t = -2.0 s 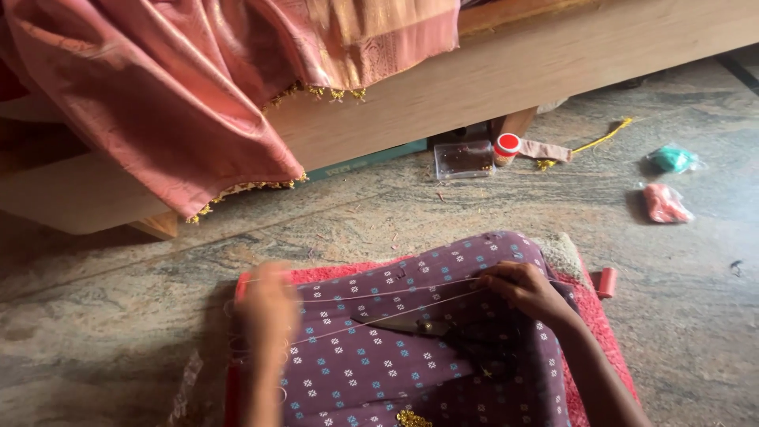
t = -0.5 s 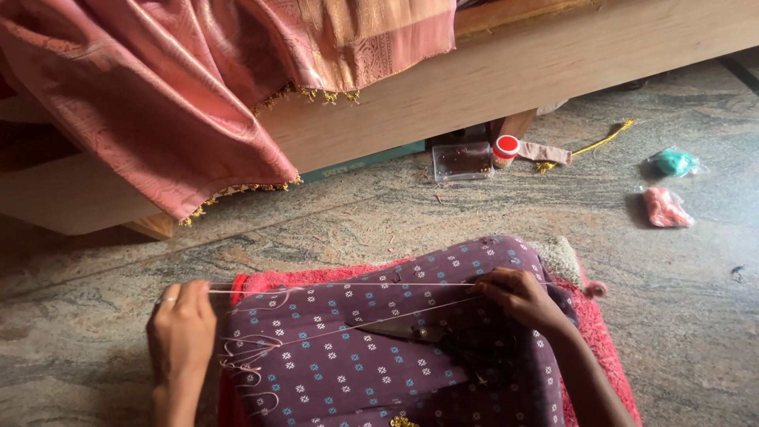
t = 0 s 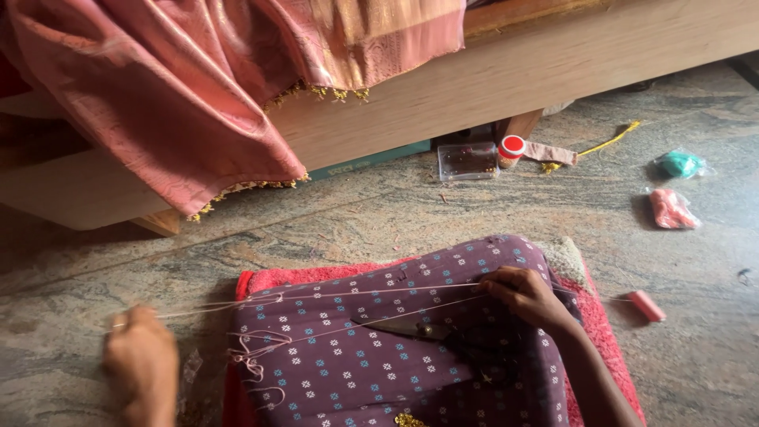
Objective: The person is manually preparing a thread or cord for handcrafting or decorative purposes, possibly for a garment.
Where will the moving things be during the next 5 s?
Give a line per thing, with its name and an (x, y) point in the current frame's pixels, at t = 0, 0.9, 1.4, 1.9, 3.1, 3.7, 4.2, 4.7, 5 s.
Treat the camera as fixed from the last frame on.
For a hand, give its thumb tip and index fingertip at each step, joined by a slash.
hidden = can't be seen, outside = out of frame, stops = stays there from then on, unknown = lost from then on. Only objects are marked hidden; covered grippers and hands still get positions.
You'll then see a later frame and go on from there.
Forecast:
pink thread: (332, 295) (363, 295) (402, 262) (361, 271) (355, 299) (385, 267) (354, 281) (341, 292) (336, 295)
left hand: (148, 315)/(146, 319) (452, 278)/(452, 287) (334, 248)/(337, 251) (217, 257)/(219, 265) (458, 293)/(455, 282) (351, 258)/(354, 261) (234, 281)/(236, 284) (192, 300)/(190, 304) (180, 310)/(177, 315)

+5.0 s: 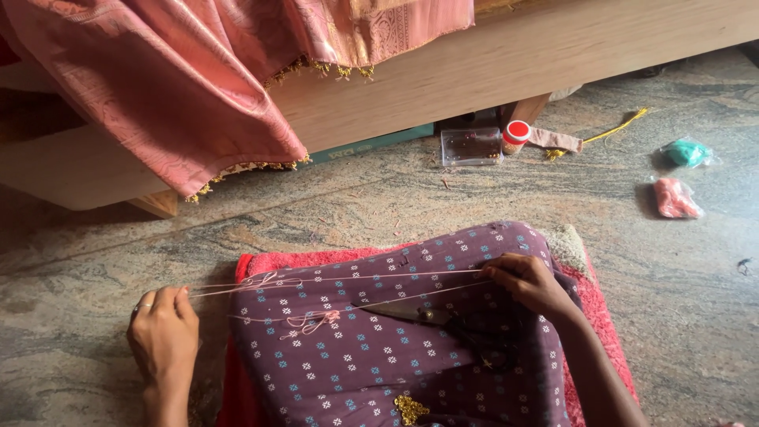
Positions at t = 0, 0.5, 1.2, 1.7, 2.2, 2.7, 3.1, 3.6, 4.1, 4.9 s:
pink thread: (338, 279) (333, 287) (362, 289) (369, 289) (366, 291) (360, 295) (373, 289) stops
black-handled scissors: (432, 316) (432, 316) (432, 316) (432, 316) (432, 316) (432, 316) (432, 316) (441, 318) (542, 347) (561, 339)
left hand: (182, 289)/(179, 294) (159, 307)/(159, 314) (160, 308)/(158, 314) (136, 310)/(134, 316) (91, 305)/(89, 309) (103, 304)/(101, 306) (273, 277)/(274, 269) (343, 294)/(343, 276) (337, 296)/(340, 283) (288, 300)/(288, 294)
right hand: (490, 273)/(483, 271) (489, 276)/(483, 272) (554, 278)/(549, 275) (568, 271)/(561, 269) (551, 272)/(549, 265) (581, 271)/(578, 258) (509, 321)/(495, 310) (495, 354)/(478, 327) (564, 387)/(561, 369) (553, 381)/(567, 382)

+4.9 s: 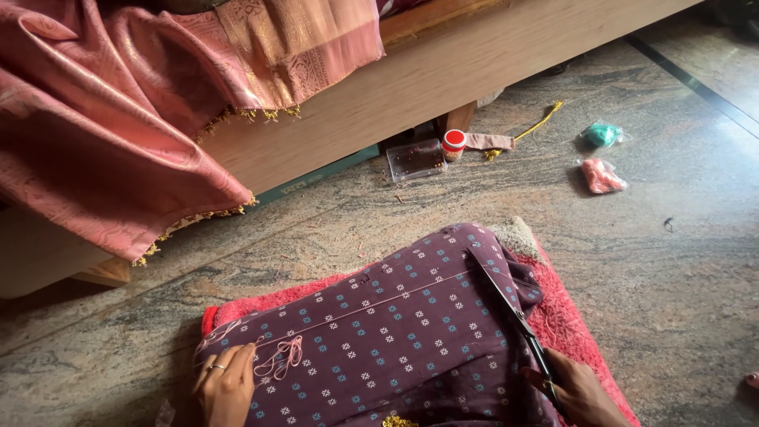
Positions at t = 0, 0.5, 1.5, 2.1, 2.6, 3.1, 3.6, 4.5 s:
pink thread: (338, 318) (337, 318) (335, 319) (333, 318) (322, 316) (319, 316) (328, 313) (331, 316)
black-handled scissors: (525, 329) (533, 338) (514, 348) (510, 315) (475, 302) stops
left hand: (250, 352)/(249, 345) (248, 351)/(247, 343) (248, 353)/(246, 345) (235, 355)/(234, 348) (205, 364)/(203, 363) (211, 362)/(212, 352) (262, 344)/(264, 331) (506, 353)/(501, 348)
right hand: (525, 373)/(538, 369) (542, 391)/(557, 398) (530, 395)/(527, 399) (493, 346)/(512, 343) (499, 361)/(503, 336) (555, 340)/(555, 332) (552, 331)/(553, 331) (524, 340)/(518, 342)

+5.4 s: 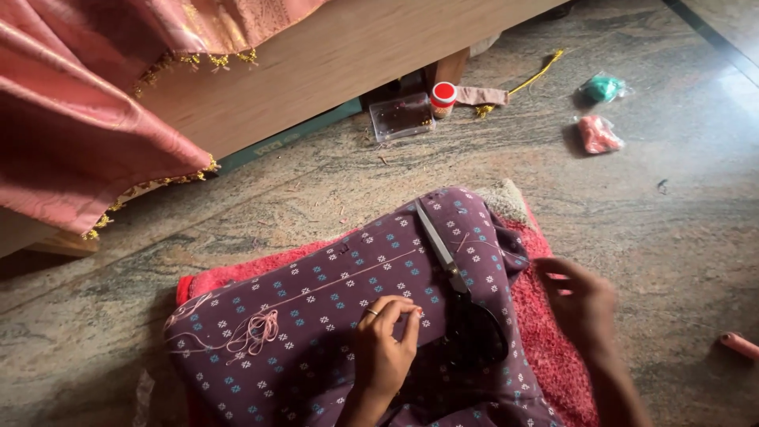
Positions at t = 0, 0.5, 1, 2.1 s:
left hand: (414, 310)/(412, 313) (397, 316)/(394, 318) (386, 319)/(383, 321) (379, 320)/(377, 321)
right hand: (542, 272)/(538, 260) (466, 246)/(462, 242) (667, 244)/(660, 230) (637, 276)/(629, 268)

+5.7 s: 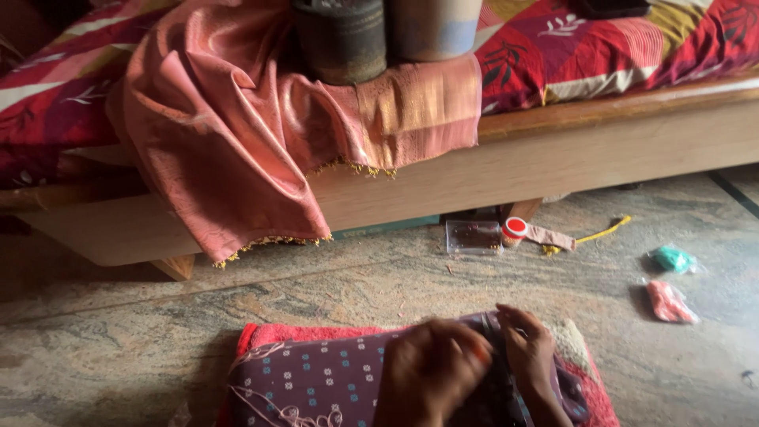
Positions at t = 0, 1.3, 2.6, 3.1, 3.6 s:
pink thread: (296, 409) (311, 404) (313, 405) (295, 401) (262, 389)
left hand: (463, 392)/(467, 389) (447, 319)/(452, 317) (447, 321)/(452, 318) (441, 325)/(446, 327) (438, 327)/(452, 326)
right hand: (503, 315)/(504, 305) (463, 329)/(471, 324) (464, 332)/(470, 324) (452, 342)/(458, 329) (461, 343)/(463, 333)

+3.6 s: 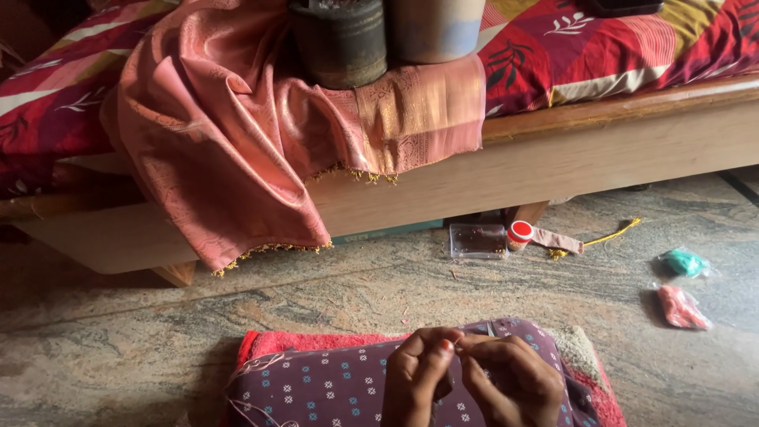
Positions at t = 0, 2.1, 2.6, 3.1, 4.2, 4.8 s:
pink thread: (261, 409) (395, 378) (419, 392) (369, 380) (411, 388) (403, 394)
right hand: (467, 360)/(469, 350) (734, 389)/(747, 397) (658, 412)/(663, 400) (430, 423)/(418, 389) (635, 374)/(628, 355) (452, 398)/(447, 396)

